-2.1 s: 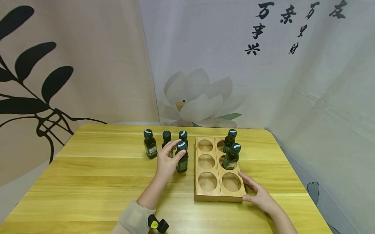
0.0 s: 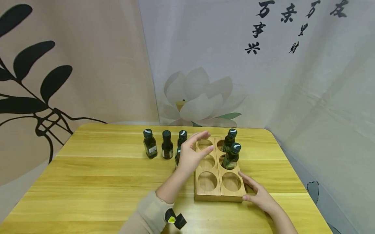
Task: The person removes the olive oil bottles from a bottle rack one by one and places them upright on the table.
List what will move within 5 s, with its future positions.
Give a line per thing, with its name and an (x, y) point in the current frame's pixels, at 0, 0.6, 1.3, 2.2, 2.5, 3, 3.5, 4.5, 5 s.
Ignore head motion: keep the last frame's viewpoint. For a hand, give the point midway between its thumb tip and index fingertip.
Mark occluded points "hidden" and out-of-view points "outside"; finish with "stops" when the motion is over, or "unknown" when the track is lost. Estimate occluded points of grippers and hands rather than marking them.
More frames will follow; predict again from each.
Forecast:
dark green olive oil bottle: (231, 157) (231, 157) (231, 157) (233, 157) (233, 157) (234, 150) (233, 145) (207, 136) (189, 131)
left hand: (208, 139) (228, 142) (233, 146) (234, 147) (234, 145) (235, 137) (235, 130) (209, 118) (188, 113)

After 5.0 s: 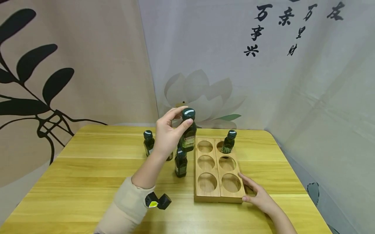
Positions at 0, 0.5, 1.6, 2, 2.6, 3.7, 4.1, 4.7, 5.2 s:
dark green olive oil bottle: (188, 132) (168, 132) (163, 156) (163, 159) (162, 162) stops
left hand: (187, 114) (164, 115) (158, 142) (159, 146) (158, 150) (167, 140) (187, 143) (210, 144) (222, 137)

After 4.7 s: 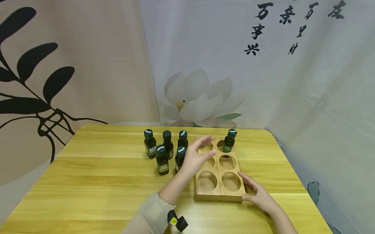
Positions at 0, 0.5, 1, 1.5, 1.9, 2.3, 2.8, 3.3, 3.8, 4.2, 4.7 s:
dark green olive oil bottle: (229, 142) (229, 142) (229, 142) (229, 142) (231, 141) (230, 141) (230, 138) (232, 134) (227, 132) (218, 129) (198, 128)
left hand: (211, 143) (222, 136) (226, 133) (229, 132) (230, 131) (229, 131) (230, 124) (233, 119) (229, 115) (219, 111) (198, 110)

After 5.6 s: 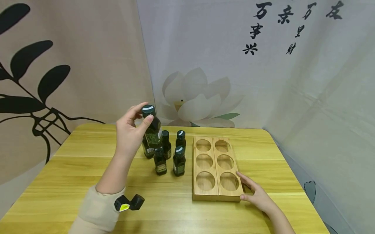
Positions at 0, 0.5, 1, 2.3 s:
dark green olive oil bottle: (152, 128) (138, 134) (137, 144) (141, 161)
left hand: (147, 109) (132, 116) (131, 128) (136, 148)

